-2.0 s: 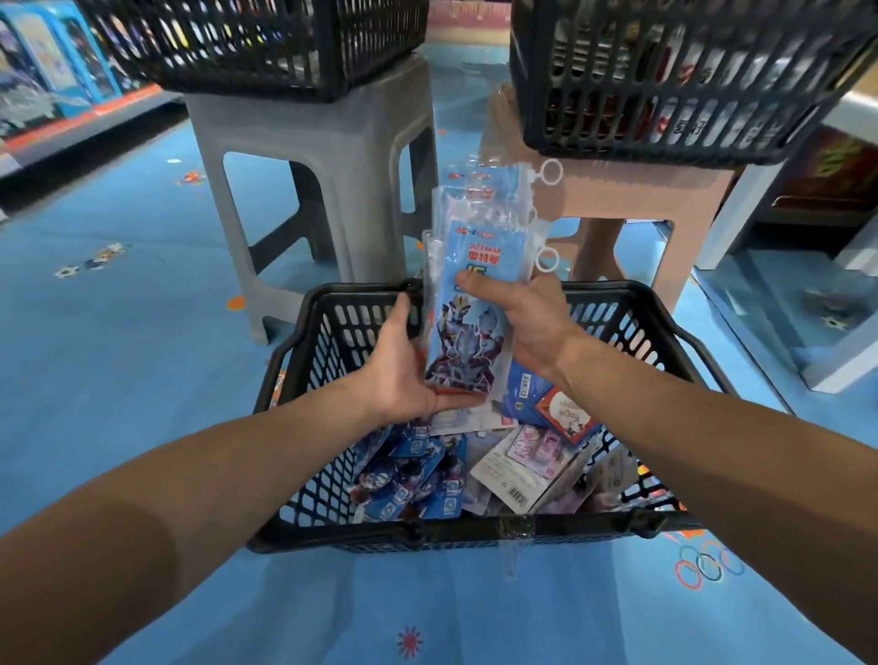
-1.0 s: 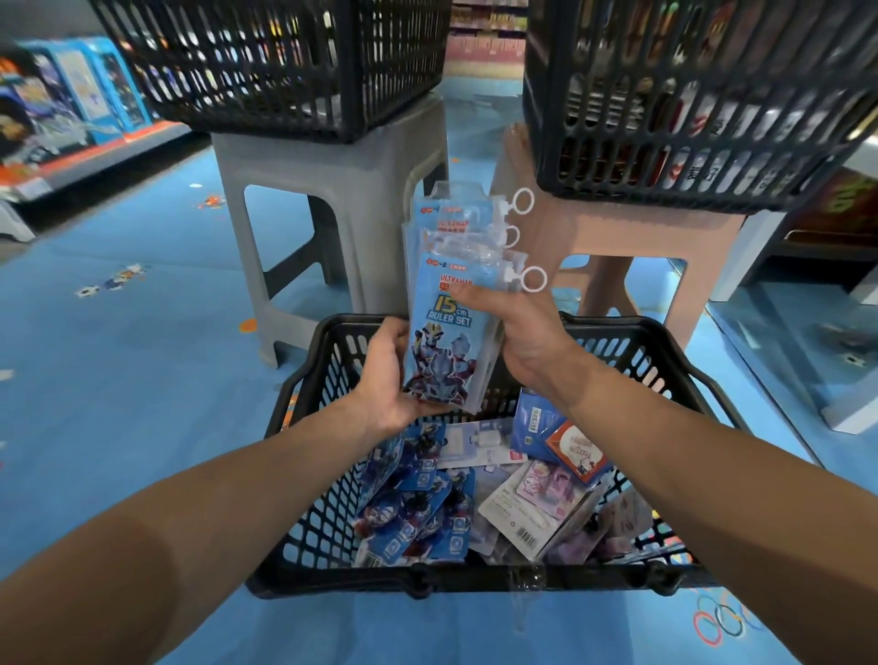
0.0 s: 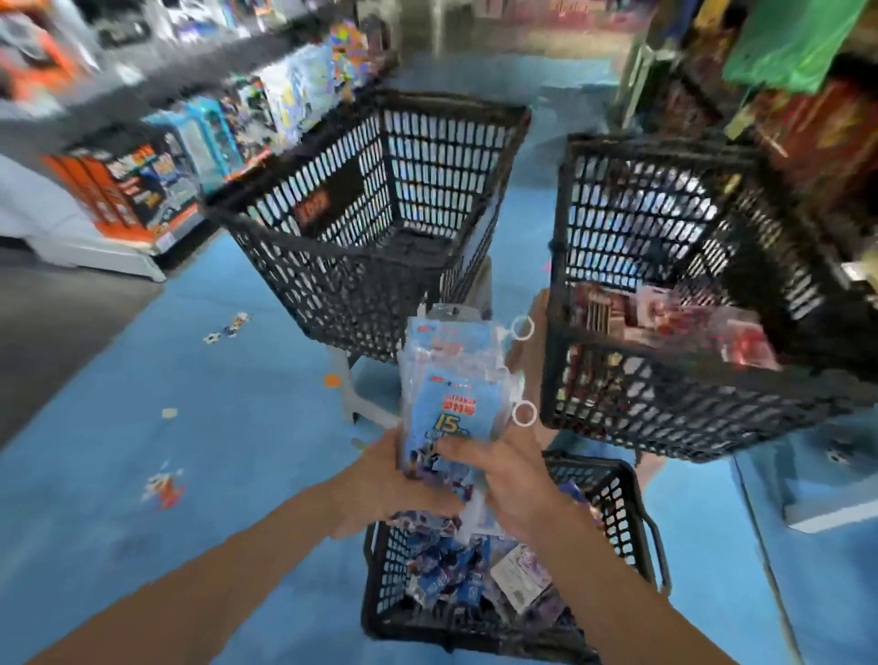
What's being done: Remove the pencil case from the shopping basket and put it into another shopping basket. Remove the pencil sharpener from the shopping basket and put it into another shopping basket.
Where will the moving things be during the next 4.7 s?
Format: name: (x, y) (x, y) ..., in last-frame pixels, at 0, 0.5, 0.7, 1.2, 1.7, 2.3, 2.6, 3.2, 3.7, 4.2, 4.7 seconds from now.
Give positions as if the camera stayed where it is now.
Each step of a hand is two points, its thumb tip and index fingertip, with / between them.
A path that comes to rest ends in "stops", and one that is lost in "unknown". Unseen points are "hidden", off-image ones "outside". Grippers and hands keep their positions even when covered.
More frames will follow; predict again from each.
bundle of blue pencil cases: (453, 409) (477, 60) outside (373, 205) (371, 298) (367, 267) (358, 209) (368, 183) hidden hidden hidden
blue carded pencil sharpener: hidden hidden hidden hidden hidden hidden hidden hidden hidden (439, 521) (461, 500)
left hand: (459, 505)/(466, 447) (502, 154)/(498, 129) (427, 7)/(433, 37) (351, 214)/(358, 206) (352, 315)/(339, 306) (348, 279)/(354, 266) (352, 219)/(361, 208) (465, 434)/(437, 438) (433, 583)/(428, 570) (432, 538)/(430, 536) (463, 518)/(441, 487)
right hand: (433, 449)/(437, 405) (463, 88)/(467, 4) (435, 12)/outside (380, 229)/(367, 214) (358, 303)/(361, 309) (369, 258)/(393, 254) (362, 202)/(389, 190) (561, 481)/(561, 472) (472, 583)/(480, 590) (432, 530)/(437, 531) (474, 489)/(475, 497)

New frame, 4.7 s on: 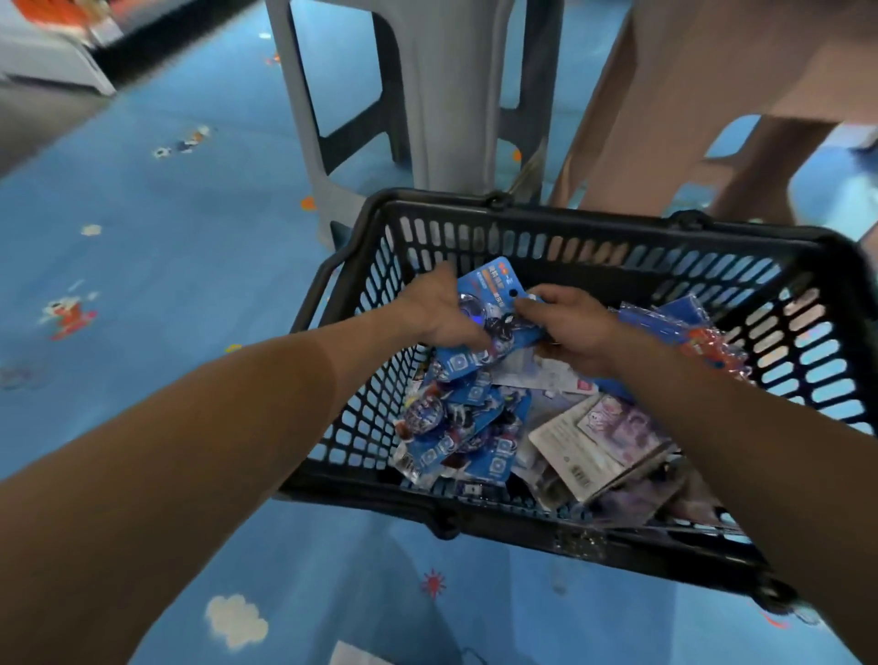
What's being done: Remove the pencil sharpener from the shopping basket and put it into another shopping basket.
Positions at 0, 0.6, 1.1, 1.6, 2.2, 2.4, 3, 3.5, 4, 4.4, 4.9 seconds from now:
blue carded pencil sharpener: (487, 315) (476, 298) (472, 316) (458, 301) (490, 305) (475, 307) (477, 305) (481, 303) (475, 323) (467, 324) (469, 327)
blue carded pencil sharpener: hidden (467, 376) (545, 348) (569, 326) (495, 313) hidden hidden hidden hidden hidden hidden
blue carded pencil sharpener: hidden hidden (434, 438) (434, 438) (434, 438) (437, 439) (479, 420) (523, 355) (487, 335) (472, 335) (474, 338)
blue carded pencil sharpener: hidden hidden hidden (493, 454) (493, 454) (493, 454) (493, 454) (493, 454) (493, 454) (482, 435) (518, 425)
left hand: (489, 343)/(454, 295) (460, 319)/(443, 283) (460, 328)/(460, 315) (449, 309)/(455, 304) (494, 334)/(488, 314) (485, 342)/(473, 311) (482, 332)/(482, 310) (483, 327)/(496, 334) (499, 349)/(487, 327) (489, 357)/(460, 315) (492, 355)/(463, 322)
right hand: (513, 298)/(514, 311) (487, 378)/(494, 379) (585, 357)/(588, 351) (619, 344)/(629, 338) (521, 346)/(539, 366) (483, 416)/(506, 432) (531, 374)/(536, 382) (585, 305)/(584, 316) (541, 327)/(562, 338) (483, 425)/(523, 411) (547, 393)/(543, 391)

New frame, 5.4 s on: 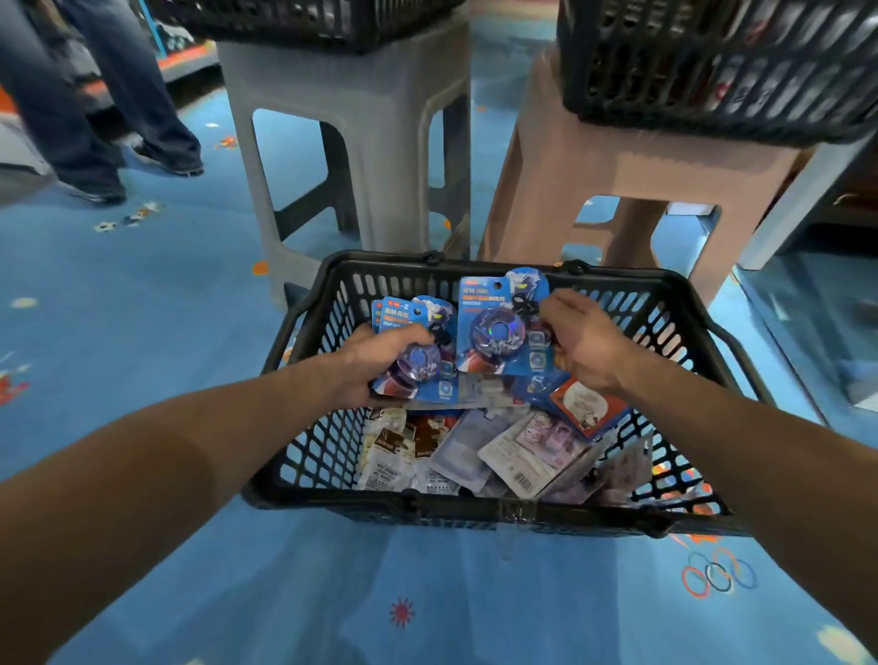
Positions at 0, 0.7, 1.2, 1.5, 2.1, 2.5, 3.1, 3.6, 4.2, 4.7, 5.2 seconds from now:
blue carded pencil sharpener: (502, 325) (440, 327) (427, 211) hidden hidden outside outside outside outside outside outside
left hand: (439, 339)/(425, 345) (453, 302)/(453, 332) (414, 214)/(450, 262) outside unknown
right hand: (534, 311)/(542, 316) (477, 311)/(482, 321) (453, 271)/(438, 257) outside unknown

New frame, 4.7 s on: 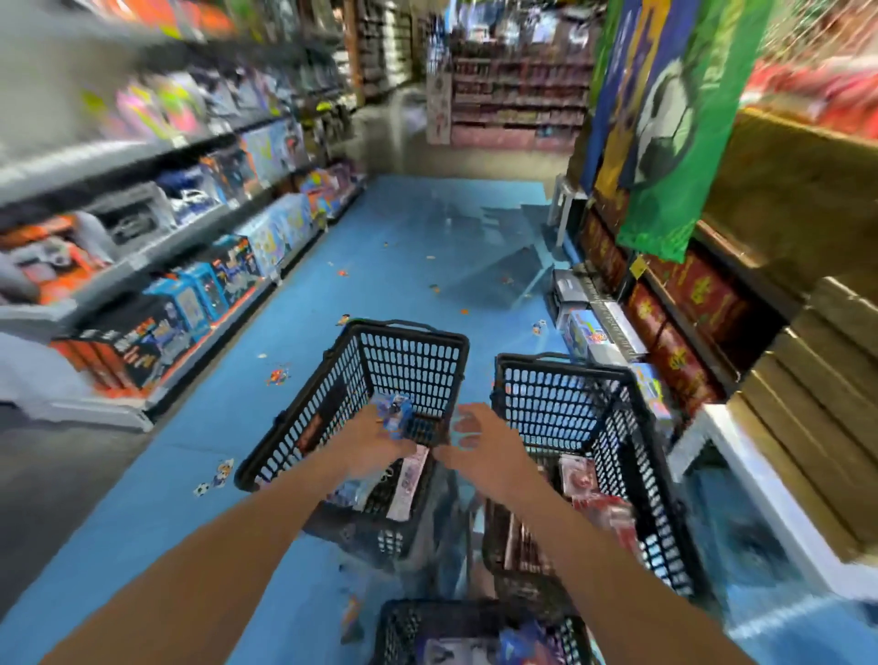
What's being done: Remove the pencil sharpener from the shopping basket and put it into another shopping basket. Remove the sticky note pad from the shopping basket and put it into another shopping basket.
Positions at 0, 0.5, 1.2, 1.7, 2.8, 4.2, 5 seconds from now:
stack of red and blue sticky note pads: (528, 646) (528, 646) (528, 646) (520, 663) outside outside outside
left hand: (423, 454)/(397, 446) outside outside outside outside outside outside
right hand: (438, 454)/(456, 420) outside outside outside/(540, 631) outside outside outside

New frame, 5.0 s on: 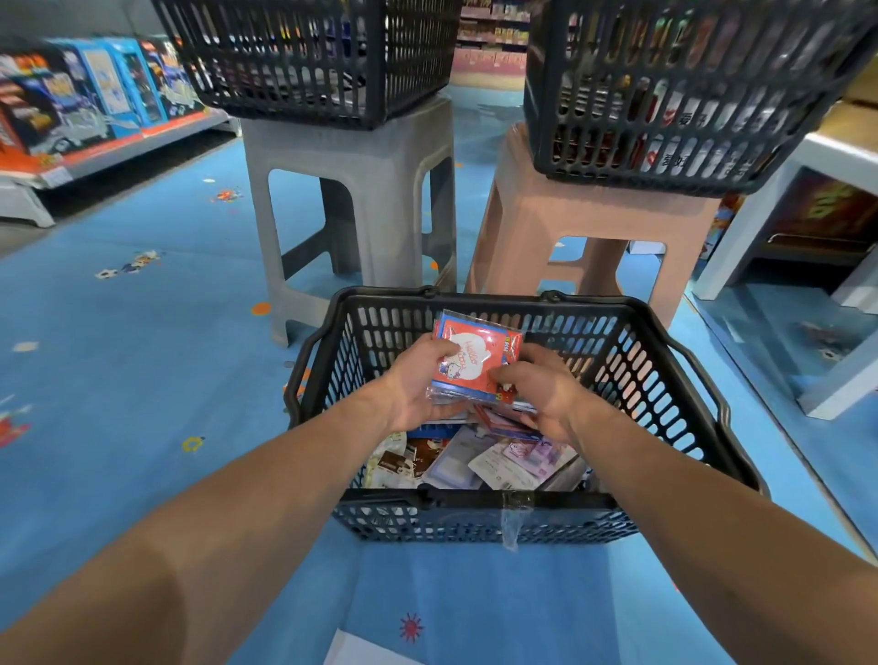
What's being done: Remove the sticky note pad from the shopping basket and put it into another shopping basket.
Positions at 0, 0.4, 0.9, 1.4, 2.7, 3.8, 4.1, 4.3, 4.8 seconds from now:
stack of red and blue sticky note pads: (475, 358) (473, 371) (467, 366) (478, 353) (445, 382) (437, 372) (445, 383) (441, 392) (442, 402)
blue checkered sticky note pad: hidden hidden hidden hidden (507, 405) (467, 335) (440, 354) (435, 364) (437, 374)
left hand: (461, 353)/(463, 349) (434, 323)/(483, 357) (443, 331)/(455, 340) (432, 320)/(461, 340) (441, 379)/(429, 372) (420, 363)/(437, 378) (453, 364)/(447, 369) (447, 374)/(436, 371) (448, 383)/(432, 374)
right hand: (487, 375)/(494, 353) (498, 375)/(500, 354) (495, 386)/(499, 376) (520, 361)/(523, 346) (528, 432)/(525, 420) (501, 347)/(498, 332) (499, 379)/(490, 362) (520, 428)/(532, 410) (532, 424)/(534, 421)

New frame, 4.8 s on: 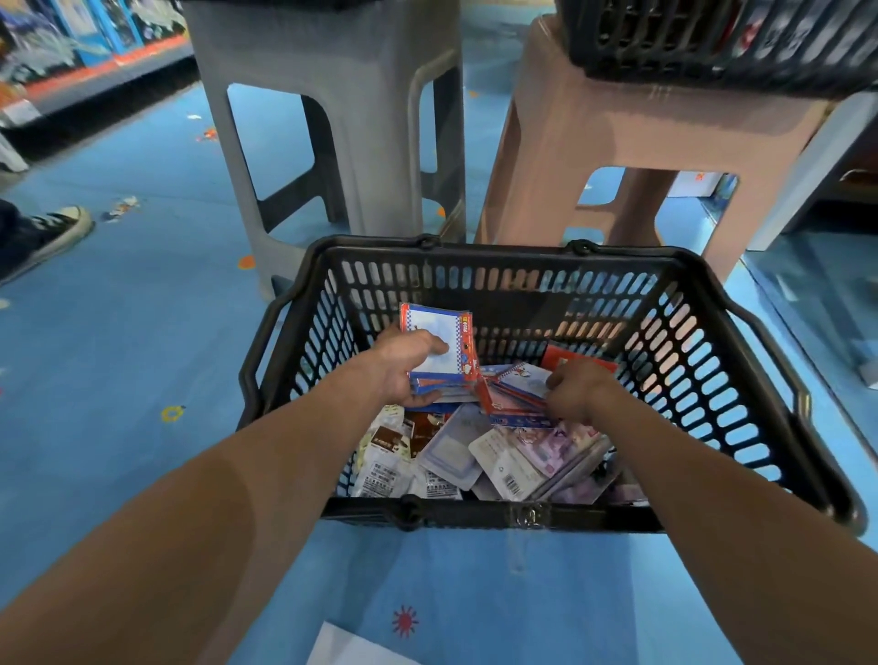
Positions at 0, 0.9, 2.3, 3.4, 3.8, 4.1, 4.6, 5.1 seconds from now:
stack of red and blue sticky note pads: (442, 377) (461, 338) (446, 361) (447, 346) (439, 368) (438, 371) (430, 353) (431, 352)
blue checkered sticky note pad: (527, 383) (463, 313) (445, 346) hidden hidden hidden hidden hidden
pink sticky note pad with red border: hidden (533, 393) (520, 376) (447, 319) (440, 345) (439, 349) (426, 333) hidden
red sticky note pad with white apple: hidden hidden hidden (513, 386) (505, 383) (536, 373) (479, 307) (438, 330)
left hand: (450, 353)/(432, 341) (463, 295)/(464, 312) (452, 335)/(433, 332) (450, 312)/(439, 320) (442, 344)/(424, 339) (442, 347)/(426, 344) (427, 315)/(440, 333) (441, 327)/(418, 330)
right hand: (549, 401)/(551, 396) (501, 314)/(502, 315) (537, 387)/(539, 378) (500, 340)/(499, 331) (522, 388)/(510, 388) (517, 362)/(522, 365) (511, 328)/(512, 316) (524, 373)/(511, 374)

